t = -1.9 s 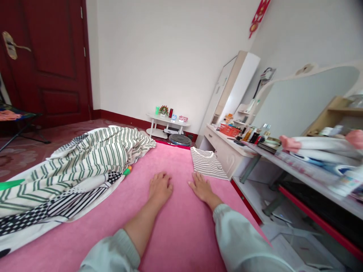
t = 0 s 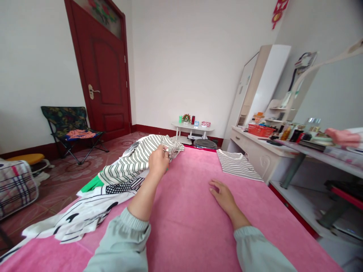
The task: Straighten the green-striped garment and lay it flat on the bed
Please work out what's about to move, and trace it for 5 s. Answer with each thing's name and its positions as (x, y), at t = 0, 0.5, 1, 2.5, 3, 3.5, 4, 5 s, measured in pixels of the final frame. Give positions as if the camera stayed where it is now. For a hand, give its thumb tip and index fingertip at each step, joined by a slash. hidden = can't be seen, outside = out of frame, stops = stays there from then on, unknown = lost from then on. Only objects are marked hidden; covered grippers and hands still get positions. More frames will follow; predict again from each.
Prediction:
green-striped cream T-shirt: (141, 157) (167, 172) (208, 187) (206, 201) (197, 214) (191, 221) (198, 218) (210, 202)
left hand: (166, 153)/(167, 151) (207, 175)/(210, 175) (185, 176)/(181, 168) (188, 174)/(177, 165) (179, 189)/(180, 177) (179, 168)/(178, 165) (194, 163)/(191, 160) (181, 161)/(176, 155)
right hand: (211, 188)/(209, 183) (207, 180)/(207, 176) (251, 175)/(259, 171) (183, 228)/(181, 231) (225, 190)/(226, 180) (207, 201)/(197, 195) (199, 190)/(194, 183) unknown

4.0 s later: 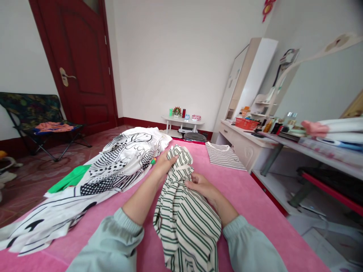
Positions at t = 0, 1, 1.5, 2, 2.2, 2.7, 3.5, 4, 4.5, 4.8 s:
green-striped cream T-shirt: (184, 209) (197, 193) (197, 198) (196, 186) (199, 180) (196, 184) (198, 184) (186, 190) (183, 206) (189, 199)
left hand: (181, 155)/(179, 152) (168, 154)/(163, 148) (167, 170)/(166, 166) (155, 141)/(160, 136) (165, 151)/(155, 142) (188, 192)/(177, 192) (187, 168)/(185, 166) (182, 170)/(175, 154) (186, 175)/(199, 166) (193, 184)/(198, 163)

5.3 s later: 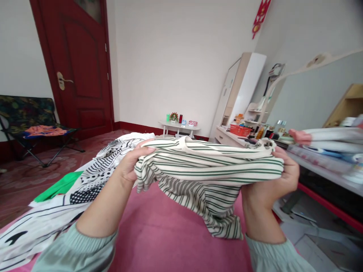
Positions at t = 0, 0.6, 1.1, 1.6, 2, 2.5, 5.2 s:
green-striped cream T-shirt: (204, 174) (199, 182) (198, 184) (197, 185) (191, 198) (183, 199) (180, 185)
left hand: (156, 150)/(163, 144) (158, 154)/(159, 145) (180, 249)/(204, 234) (172, 216)/(182, 213) (139, 209)/(146, 213) (114, 239)/(131, 243) (162, 157)/(162, 145)
right hand: (269, 154)/(276, 152) (213, 163)/(214, 159) (231, 225)/(227, 212) (226, 198)/(224, 195) (240, 238)/(233, 222) (223, 229)/(219, 214) (218, 160)/(225, 151)

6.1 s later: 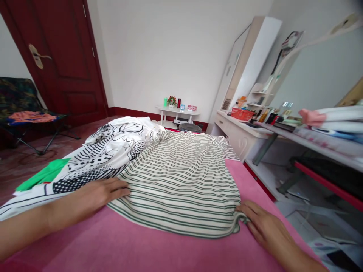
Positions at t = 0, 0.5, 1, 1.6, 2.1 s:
green-striped cream T-shirt: (181, 172) (184, 180) (187, 188) (188, 181) (184, 182)

